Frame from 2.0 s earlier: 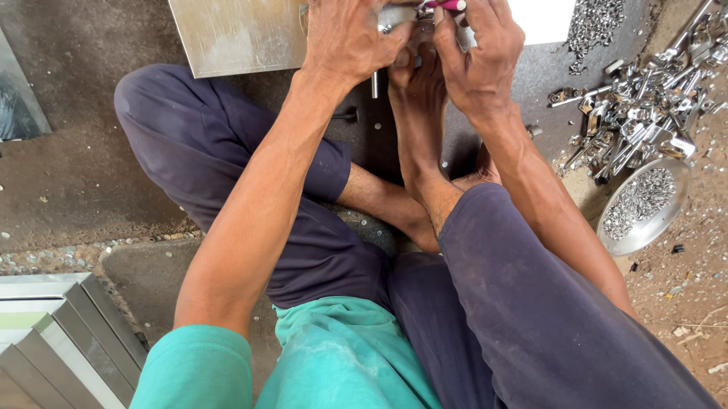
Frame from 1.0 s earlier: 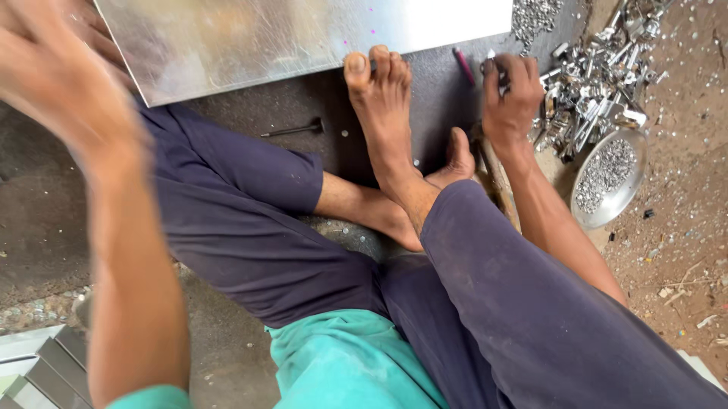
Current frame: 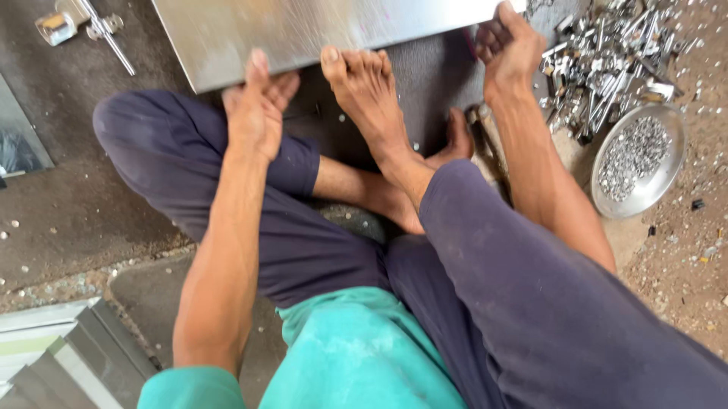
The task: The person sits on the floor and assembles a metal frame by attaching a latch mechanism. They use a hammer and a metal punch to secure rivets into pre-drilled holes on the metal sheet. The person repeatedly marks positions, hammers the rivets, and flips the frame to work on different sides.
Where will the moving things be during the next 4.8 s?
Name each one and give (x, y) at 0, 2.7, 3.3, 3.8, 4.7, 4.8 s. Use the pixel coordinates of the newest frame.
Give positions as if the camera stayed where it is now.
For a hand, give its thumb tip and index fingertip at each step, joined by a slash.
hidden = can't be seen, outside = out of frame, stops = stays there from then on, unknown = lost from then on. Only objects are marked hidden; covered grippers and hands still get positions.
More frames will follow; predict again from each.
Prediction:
shiny sheet-metal tray frame: (336, 25) (316, 12) stops
long wooden mallet: hidden (457, 68) (572, 67) (498, 67) (514, 65) (546, 73)
left hand: (255, 57)/(272, 57) (371, 17)/(372, 15) outside/(364, 11) outside (417, 6)/outside (410, 11)/outside
right hand: (510, 6)/(503, 20) (495, 114)/(492, 108) (565, 111)/(548, 109) (512, 105)/(512, 111) (515, 126)/(507, 127) (511, 129)/(502, 129)

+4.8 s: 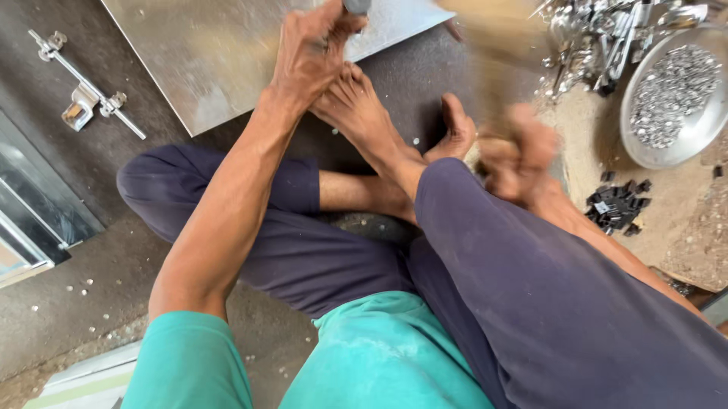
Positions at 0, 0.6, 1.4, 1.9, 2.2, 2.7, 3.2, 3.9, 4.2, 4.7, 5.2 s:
shiny sheet-metal tray frame: (262, 45) (293, 57) (317, 46) (317, 46) (317, 46) (317, 46) (317, 46) (281, 55) (212, 33) stops
sliding latch bolt with hasp: (89, 89) (89, 89) (89, 89) (89, 89) (89, 89) (89, 89) (89, 89) (89, 89) (88, 114) (107, 105) (113, 110)
dark metal punch: (355, 9) (117, 105) hidden hidden hidden hidden hidden hidden hidden (306, 150) (306, 150)
long wooden mallet: (498, 62) outside (357, 41) (391, 50) (364, 42) outside (432, 35) hidden hidden hidden hidden
left hand: (353, 28)/(354, 17) (126, 99)/(123, 89) outside/(260, 19) (269, 0)/(270, 9) (269, 7)/(270, 16) unknown
right hand: (472, 129)/(470, 127) (478, 12)/(498, 8) (383, 96)/(401, 95) (387, 86)/(402, 81) (388, 94)/(413, 91) (470, 69)/(476, 63) (454, 104)/(469, 104) (447, 61)/(443, 58) (438, 49)/(429, 43) (496, 16)/(496, 1) outside

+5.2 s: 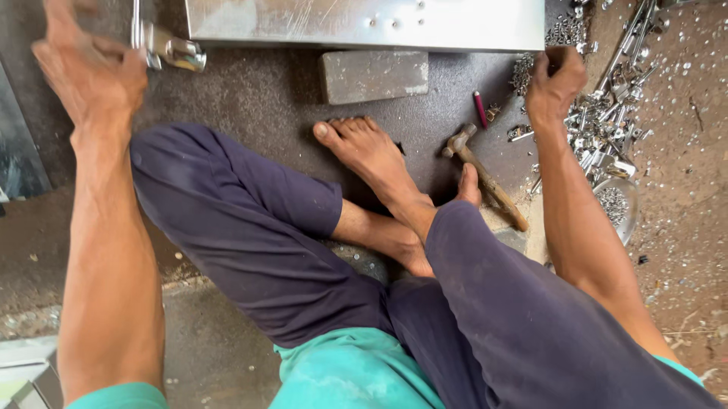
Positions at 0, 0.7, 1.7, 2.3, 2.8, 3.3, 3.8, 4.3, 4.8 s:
shiny sheet-metal tray frame: (366, 20) (366, 20) (366, 20) (366, 20) (366, 20) (366, 20) (372, 4) outside outside
sliding latch bolt with hasp: (146, 40) (121, 59) stops
shiny latch guide bracket: hidden (89, 133) (345, 99) (369, 122) (384, 31) (395, 12) hidden hidden hidden
left hand: (130, 54)/(93, 19) (95, 133)/(52, 104) (346, 127)/(344, 105) (362, 138)/(360, 113) unknown
right hand: (539, 57)/(541, 55) (522, 78)/(518, 79) (360, 119)/(361, 112) (372, 111)/(371, 96) (432, 7)/(437, 29) (415, 38)/(413, 19) (452, 26)/(479, 1) (429, 35)/(424, 43) (417, 89)/(408, 53)

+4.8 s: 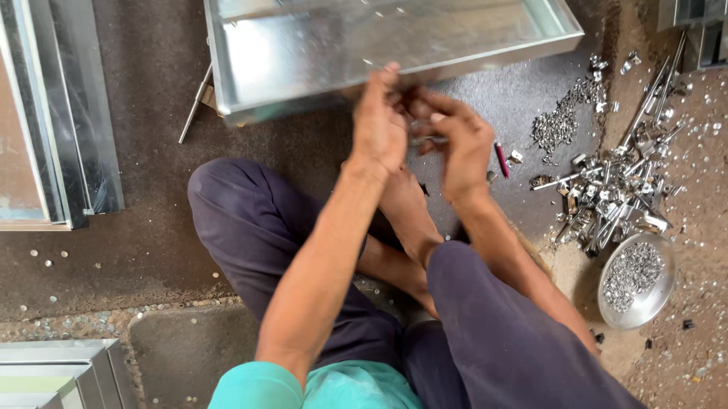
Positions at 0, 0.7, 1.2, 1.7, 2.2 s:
shiny sheet-metal tray frame: (387, 43) (345, 37) (360, 82) (365, 87) (364, 91)
left hand: (389, 69)/(401, 80) (367, 57)/(367, 65) (382, 125)/(384, 127) (387, 118)/(385, 116) (386, 122)/(361, 105)
right hand: (433, 120)/(426, 94) (435, 82)/(444, 66) (464, 112)/(470, 114) (467, 99)/(472, 100) (377, 177)/(376, 162)

